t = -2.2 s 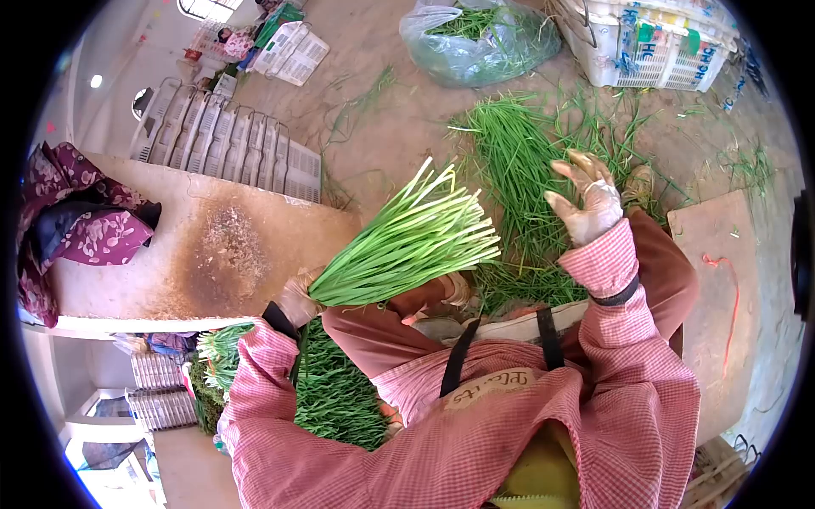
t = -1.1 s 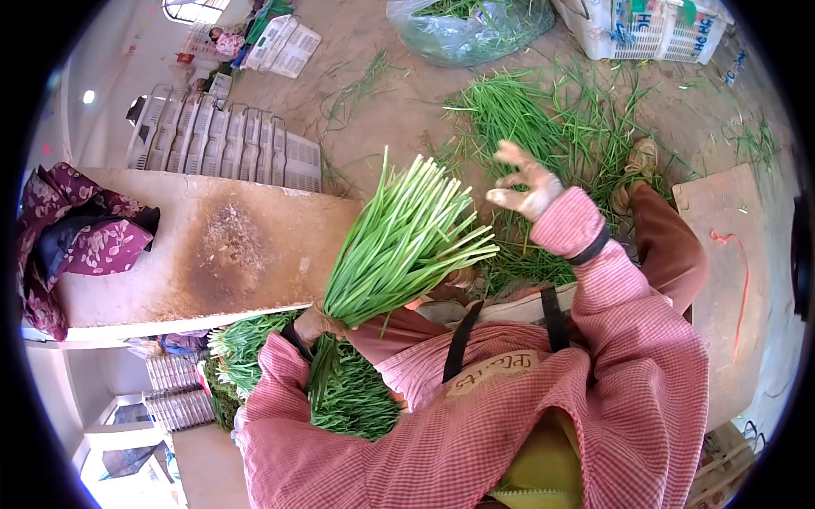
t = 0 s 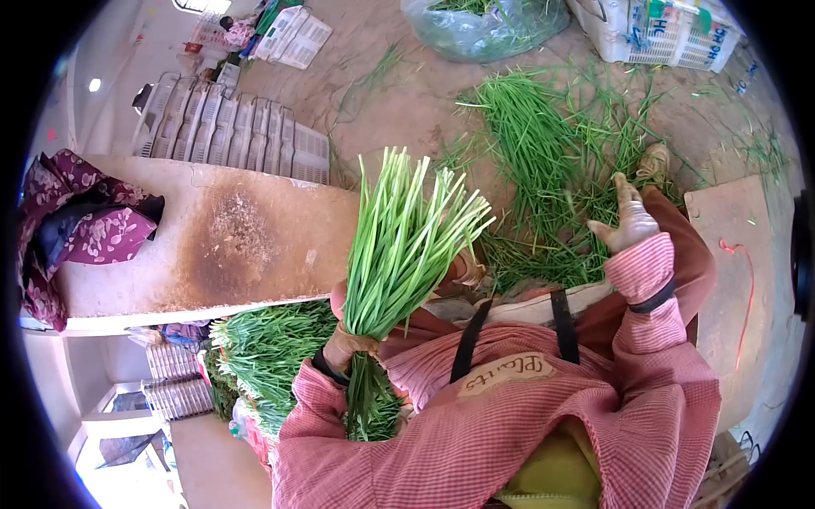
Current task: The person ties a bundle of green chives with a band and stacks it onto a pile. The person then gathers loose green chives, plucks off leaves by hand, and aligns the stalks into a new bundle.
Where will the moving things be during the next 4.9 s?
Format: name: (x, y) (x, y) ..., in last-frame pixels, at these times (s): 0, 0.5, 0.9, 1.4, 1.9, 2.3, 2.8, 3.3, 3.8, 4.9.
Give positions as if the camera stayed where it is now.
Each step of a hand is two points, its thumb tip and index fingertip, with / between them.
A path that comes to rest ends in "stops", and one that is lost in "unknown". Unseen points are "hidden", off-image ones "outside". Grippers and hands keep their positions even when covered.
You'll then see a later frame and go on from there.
bunch of green chives: (397, 258) (407, 246) (393, 223) (473, 292) (484, 293) (474, 296) (466, 299) (464, 293) (466, 296) (474, 307)
left hand: (379, 347)/(386, 329) (376, 339)/(382, 312) (335, 300)/(343, 276) (421, 400)/(403, 336) (459, 348)/(482, 314) (466, 353)/(473, 321) (460, 351)/(470, 324) (466, 344)/(468, 319) (453, 338)/(462, 317) (429, 339)/(463, 330)
right hand: (588, 224)/(600, 186) (556, 174)/(551, 171) (547, 201)/(548, 203) (490, 224)/(471, 229) (549, 197)/(536, 213) (584, 193)/(585, 196) (562, 182)/(562, 175) (569, 188)/(586, 161) (502, 256)/(498, 257) (618, 185)/(635, 159)

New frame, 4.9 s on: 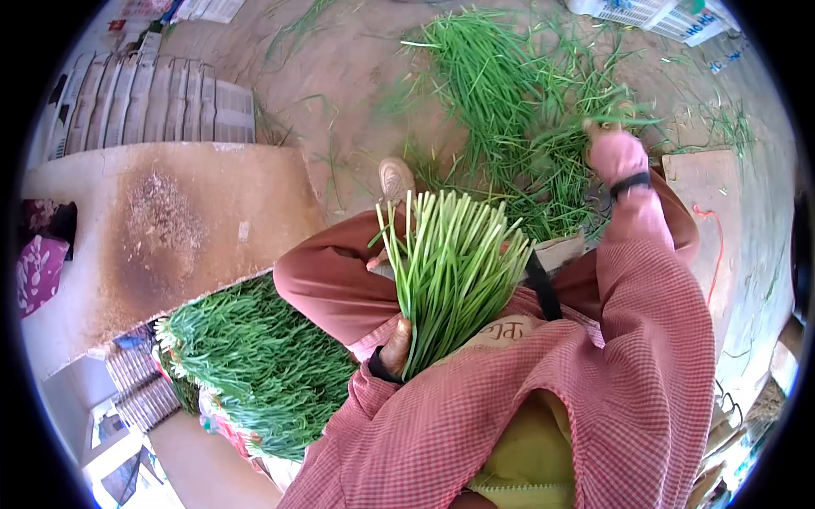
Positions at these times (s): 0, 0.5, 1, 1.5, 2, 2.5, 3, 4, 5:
bunch of green chives: (448, 277) (447, 277) (442, 268) (443, 265) (451, 268) (440, 266) (481, 249) (486, 256) (609, 178)
left hand: (403, 322)/(436, 303) (457, 365)/(461, 308) (461, 345)/(460, 306) (459, 343)/(453, 310) (463, 343)/(457, 311) (449, 348)/(454, 303) (460, 332)/(424, 270) (480, 319)/(489, 281) (611, 253)/(618, 204)
right hand: (600, 140)/(621, 117) (473, 180)/(424, 182) (484, 277)/(488, 281) (550, 128)/(554, 117) (460, 126)/(447, 109) (548, 85)/(543, 82) (497, 125)/(472, 141) (610, 121)/(625, 112) (592, 216)/(616, 183)

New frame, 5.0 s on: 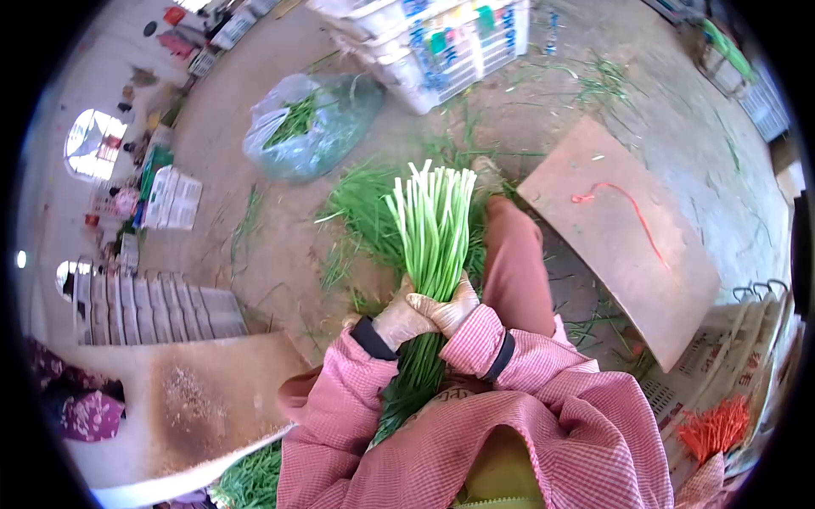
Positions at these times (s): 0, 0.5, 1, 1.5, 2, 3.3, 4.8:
bunch of green chives: (430, 261) (632, 251) (625, 173) stops
bunch of green chives: hidden hidden hidden hidden hidden (361, 186) (242, 325)
left hand: (450, 310)/(448, 273) (635, 283)/(613, 232) (349, 234)/(350, 229) (330, 232)/(327, 231) (327, 203)/(321, 209) (356, 173)/(352, 163) (235, 323)/(239, 300)
right hand: (408, 300)/(435, 260) (636, 214)/(637, 219) (547, 126)/(556, 105) (320, 222)/(310, 206) (313, 155)/(318, 156) (355, 180)/(361, 161) (201, 351)/(180, 301)

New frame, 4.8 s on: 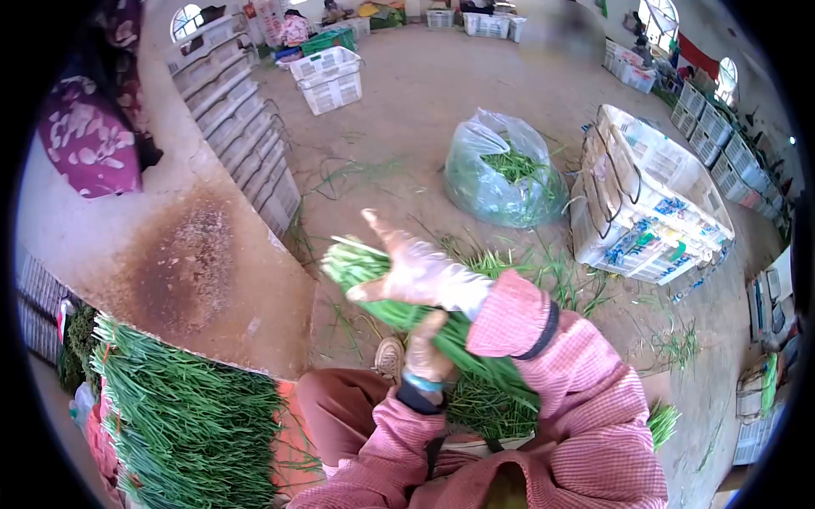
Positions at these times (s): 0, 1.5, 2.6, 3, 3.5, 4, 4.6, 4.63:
bunch of green chives: (427, 318) (430, 366) (407, 381) (403, 409) (434, 404) (416, 388) (433, 386) (438, 387)
left hand: (434, 315)/(441, 291) (362, 365)/(397, 340) (332, 385)/(358, 365) (320, 444)/(344, 421) (360, 451)/(374, 435) (343, 449)/(355, 436) (364, 436)/(383, 409) (370, 437)/(389, 409)
right hand: (361, 296)/(378, 214) (565, 362)/(579, 330) (526, 413)/(570, 355) (570, 339)/(557, 345) (519, 363)/(515, 358) (548, 357)/(538, 359) (527, 364)/(522, 364) (521, 371)/(515, 368)

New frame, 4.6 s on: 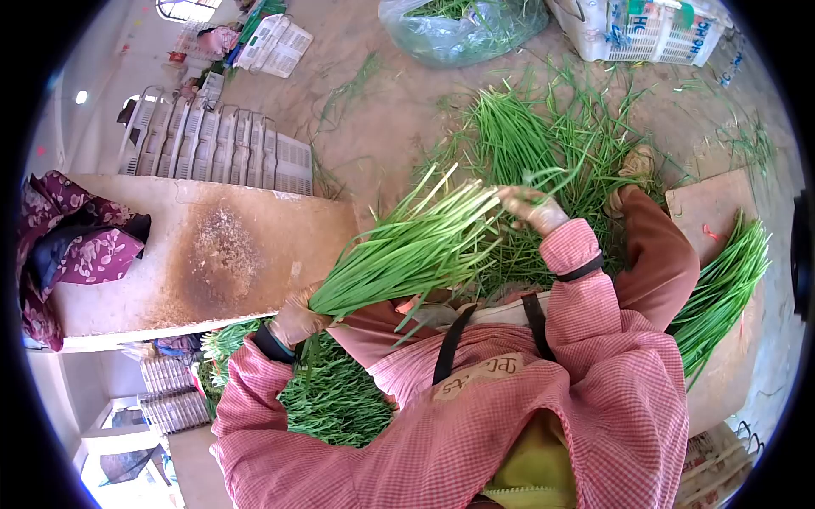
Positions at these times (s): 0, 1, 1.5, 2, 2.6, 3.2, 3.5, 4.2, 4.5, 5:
bunch of green chives: (400, 252) (365, 212) (359, 176) (429, 302) (474, 303) (439, 305) (429, 309) (434, 313) (439, 312) (438, 286)
left hand: (340, 323)/(349, 291) (277, 237)/(290, 209) (268, 237)/(276, 191) (419, 404)/(403, 356) (461, 365)/(476, 324) (447, 362)/(454, 339) (444, 363)/(447, 339) (428, 372)/(450, 338) (446, 371)/(453, 341) (450, 344)/(438, 309)
right hand: (507, 200)/(506, 200) (547, 160)/(540, 168) (425, 228)/(401, 226) (438, 241)/(407, 250) (441, 193)/(428, 214) (527, 249)/(532, 211) (547, 180)/(555, 157) (473, 289)/(466, 309) (657, 160)/(633, 135) (449, 278)/(430, 261)

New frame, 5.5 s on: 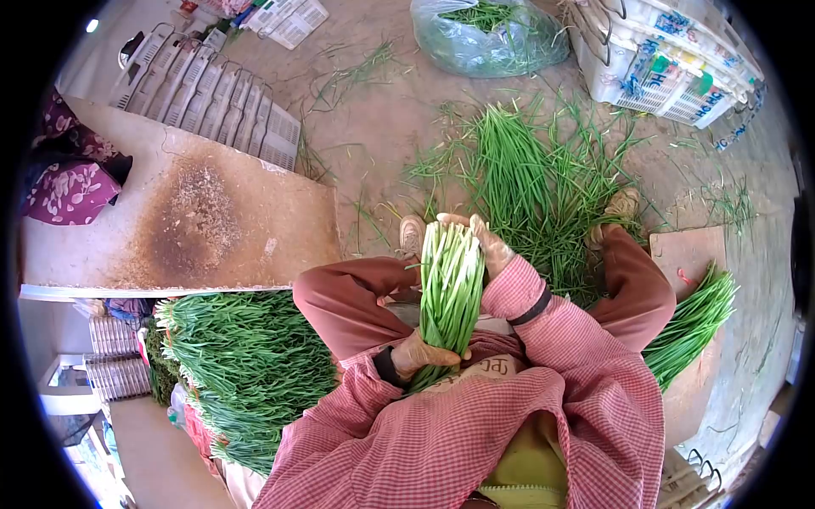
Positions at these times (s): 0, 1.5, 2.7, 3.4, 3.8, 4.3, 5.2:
bunch of green chives: (448, 295) (434, 294) (441, 312) (424, 331) (432, 336) (417, 340) (349, 235)
left hand: (458, 365)/(470, 333) (434, 330)/(413, 298) (453, 370)/(464, 336) (404, 315)/(413, 305) (472, 305)/(488, 269) (461, 301)/(477, 281) (445, 307)/(474, 301)
right hand: (479, 214)/(445, 224) (459, 278)/(461, 273) (444, 262)/(425, 230) (448, 253)/(440, 238) (441, 269)/(440, 249) (548, 152)/(569, 106) (519, 251)/(518, 238)

